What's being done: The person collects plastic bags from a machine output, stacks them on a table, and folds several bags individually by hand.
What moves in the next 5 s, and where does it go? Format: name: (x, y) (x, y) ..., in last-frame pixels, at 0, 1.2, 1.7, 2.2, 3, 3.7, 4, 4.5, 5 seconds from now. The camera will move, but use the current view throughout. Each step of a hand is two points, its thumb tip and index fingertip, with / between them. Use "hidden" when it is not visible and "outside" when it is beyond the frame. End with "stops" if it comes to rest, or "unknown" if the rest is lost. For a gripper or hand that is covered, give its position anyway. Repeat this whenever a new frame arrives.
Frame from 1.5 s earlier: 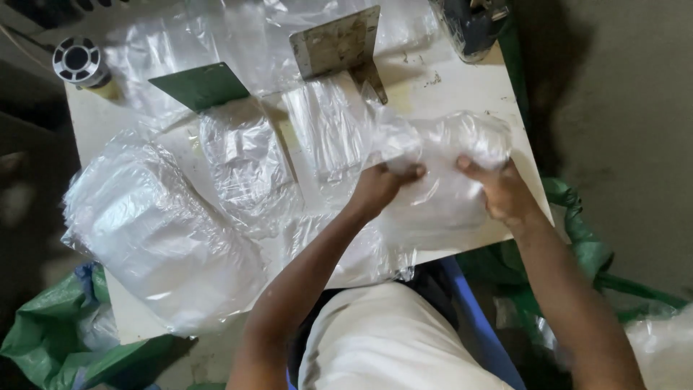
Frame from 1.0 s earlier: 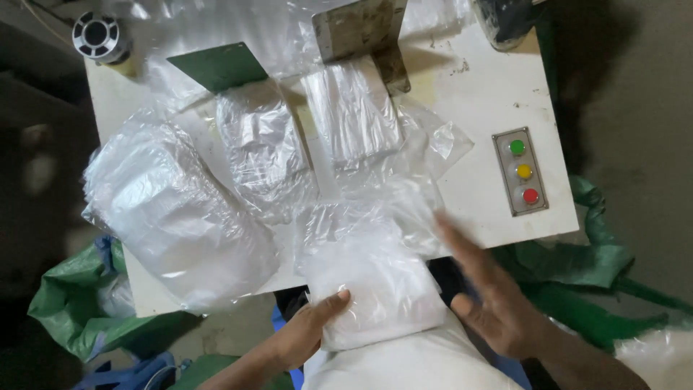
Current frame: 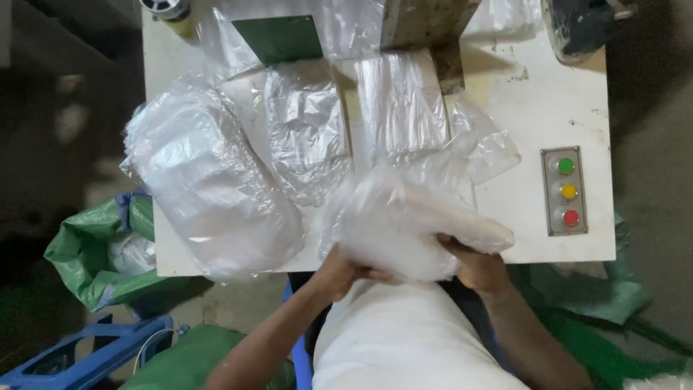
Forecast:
bundle of clear plastic bags: (409, 225) (502, 189) (423, 238) (438, 236) (427, 201) (465, 154) (421, 126) (411, 101) (410, 97)
clear plastic wrapper bag: hidden (365, 206) (359, 211) (370, 208) (411, 194) (466, 164) (428, 138) (413, 117) (414, 113)
left hand: (384, 251)/(392, 240) (328, 199)/(344, 194) (339, 209)/(329, 205) (369, 227)/(368, 226) (428, 236)/(431, 231) (503, 283)/(505, 281) (462, 217)/(468, 201) (449, 113)/(449, 74) (350, 243)/(326, 242)
right hand: (428, 235)/(436, 223) (475, 252)/(455, 212) (441, 264)/(431, 224) (449, 210)/(457, 208) (441, 235)/(441, 211) (481, 184)/(468, 203) (446, 148)/(433, 158) (454, 165)/(454, 163) (387, 224)/(377, 209)

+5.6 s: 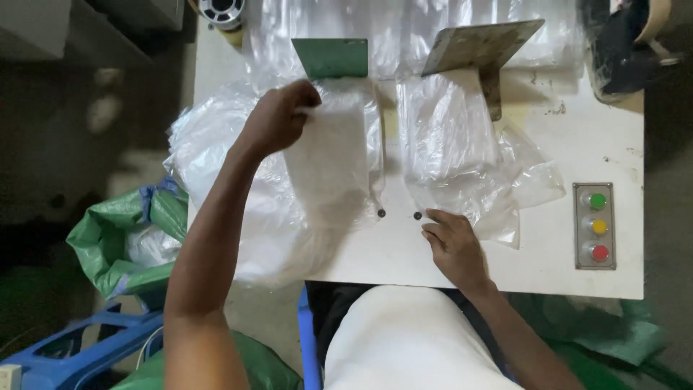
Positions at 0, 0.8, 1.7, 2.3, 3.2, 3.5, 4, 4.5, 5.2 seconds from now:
bundle of clear plastic bags: (450, 125) (450, 123) (463, 142) (450, 136) stops
wrapped pack of folded bags: (330, 152) (339, 138) stops
bundle of clear plastic bags: (314, 22) (314, 22) (314, 22) (314, 22) (314, 22) (325, 9) (328, 26) (167, 35) (406, 235)
bundle of clear plastic bags: (487, 19) (487, 19) (487, 19) (487, 19) (487, 19) outside (481, 8) (562, 129) (560, 154)
single clear plastic bag: (525, 179) (525, 179) (525, 179) (469, 269) (433, 252) (433, 252) (433, 252) (433, 252) hidden
stack of wrapped bag packs: (450, 135) (451, 138) (465, 150) (452, 148) stops
left hand: (305, 115)/(317, 97) (434, 134)/(417, 119) (456, 121)/(472, 95) (476, 276)/(494, 229) (238, 49)/(252, 76) (239, 18)/(277, 67) (293, 21)/(277, 38) (191, 86)/(138, 95) (368, 206)/(374, 201)
right hand: (424, 231)/(424, 228) (456, 130)/(486, 104) (440, 173)/(483, 140) (464, 267)/(457, 267) (588, 69)/(583, 77) outside/(585, 35) (502, 41)/(522, 36) (533, 237)/(551, 165) (469, 220)/(440, 231)

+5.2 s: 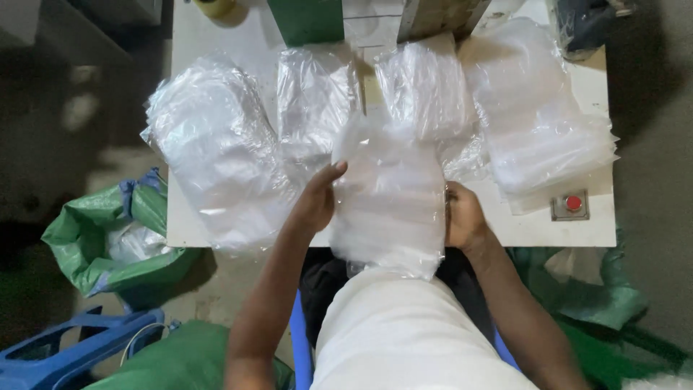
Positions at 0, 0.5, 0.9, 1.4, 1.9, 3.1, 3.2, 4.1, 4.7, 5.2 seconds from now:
bundle of clear plastic bags: (390, 197) (433, 223) (402, 278) (399, 295) (415, 216) (544, 188) (492, 228) (437, 221) (421, 164) (404, 161)
clear plastic wrapper bag: hidden hidden hidden hidden hidden (365, 196) (384, 208) (378, 209) (427, 158) (417, 164)
left hand: (350, 164)/(357, 164) (396, 259)/(387, 229) (368, 255)/(390, 265) (394, 257)/(432, 243) (378, 230)/(383, 207) (348, 182)/(383, 176) (353, 199)/(384, 197) (372, 204)/(369, 187) (434, 212)/(437, 207) (450, 255)/(439, 250)
right hand: (450, 179)/(424, 193) (442, 271)/(458, 234) (426, 269)/(374, 244) (418, 265)/(396, 256) (432, 243)/(423, 221) (543, 205)/(556, 188) (518, 252)/(494, 221) (464, 238)/(430, 200) (438, 197)/(450, 183) (452, 150)/(440, 152)

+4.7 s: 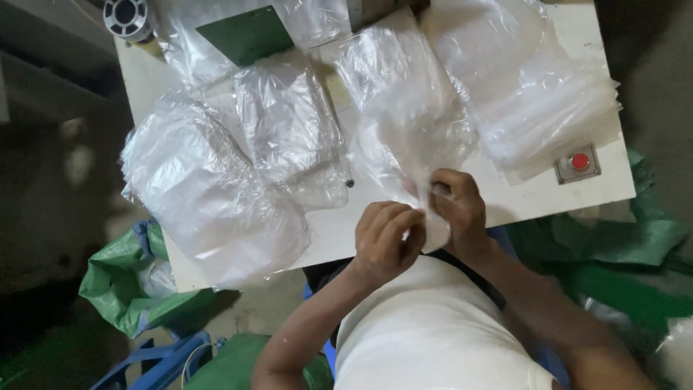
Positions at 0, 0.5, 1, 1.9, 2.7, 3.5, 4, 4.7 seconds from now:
bundle of clear plastic bags: (403, 163) (384, 163) (276, 127) stops
bundle of clear plastic bags: (520, 87) (520, 87) (520, 87) (542, 114) (419, 292) (424, 186) (385, 246) (531, 165)
clear plastic wrapper bag: (403, 163) (394, 171) (287, 143) (284, 143) (284, 143) hidden hidden hidden
left hand: (422, 218)/(424, 213) (448, 260)/(438, 253) (263, 110)/(241, 115) (466, 192)/(404, 102) (374, 254)/(373, 247) (376, 243)/(378, 221) (275, 229)/(263, 220) (362, 214)/(370, 213)
right hand: (428, 194)/(438, 176) (429, 144)/(421, 144) (423, 173)/(415, 157) (542, 189)/(563, 185) (446, 296)/(390, 279) (442, 201)/(440, 184) (397, 264)/(382, 231) (523, 248)/(500, 200)

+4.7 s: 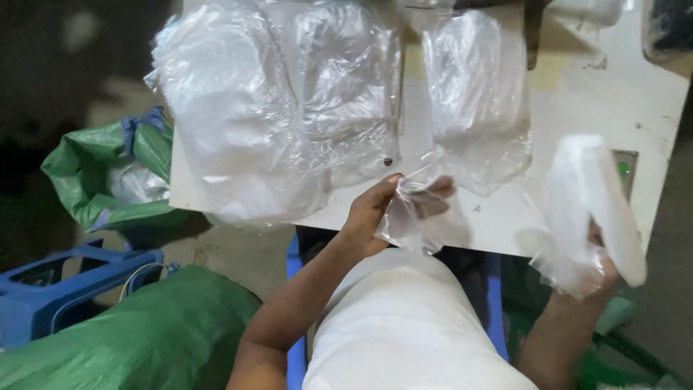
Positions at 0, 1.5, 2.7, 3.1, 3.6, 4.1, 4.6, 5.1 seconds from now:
bundle of clear plastic bags: (590, 211) (460, 205) (497, 213) (488, 211) (473, 217) (492, 87) (493, 56) (494, 126)
clear plastic wrapper bag: (428, 211) (446, 192) (506, 216) (500, 216) (476, 218) (489, 94) (488, 69) hidden
stack of wrapped bag packs: (479, 97) (479, 97) (479, 97) (479, 97) (479, 97) (479, 97) (479, 100) (492, 135)
left hand: (401, 197)/(411, 199) (422, 207)/(440, 195) (479, 232)/(490, 196) (463, 227)/(476, 192) (460, 219)/(463, 176) (481, 111)/(445, 72) (489, 92)/(462, 79) (469, 103)/(455, 85)
right hand: (548, 285)/(542, 233) (452, 223)/(462, 189) (583, 210)/(575, 193) (432, 230)/(473, 180) (492, 220)/(506, 207) (495, 134)/(538, 123) (484, 102)/(498, 92) (507, 137)/(522, 116)

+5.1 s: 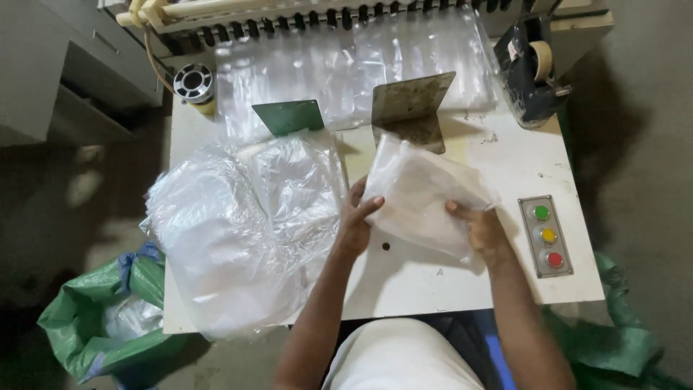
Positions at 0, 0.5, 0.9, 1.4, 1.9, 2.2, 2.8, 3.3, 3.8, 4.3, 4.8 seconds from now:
bundle of clear plastic bags: (298, 190) (298, 190) (298, 190) (298, 190) (298, 190) (308, 181) (296, 175) (300, 173) (313, 194) stops
bundle of clear plastic bags: (424, 197) (411, 161) (415, 154) (406, 159) (398, 154) stops
stack of wrapped bag packs: (427, 204) (415, 168) (419, 160) (411, 162) (404, 159) stops
left hand: (391, 188)/(383, 176) (383, 151)/(380, 123) (385, 149)/(375, 126) (381, 148)/(363, 127) (288, 179)/(258, 171) (292, 169)/(268, 167) (292, 154)/(285, 141) (329, 174)/(301, 146) (224, 148)/(238, 159) (209, 100)/(238, 127) (215, 98)/(246, 135)
right hand: (441, 202)/(450, 183) (389, 154)/(388, 131) (383, 152)/(387, 126) (397, 152)/(395, 127) (380, 179)/(379, 167) (321, 179)/(336, 158) (288, 180)/(279, 150) (293, 179)/(281, 143) (411, 146)/(406, 143) (512, 141)/(526, 147) (493, 95)/(507, 116)

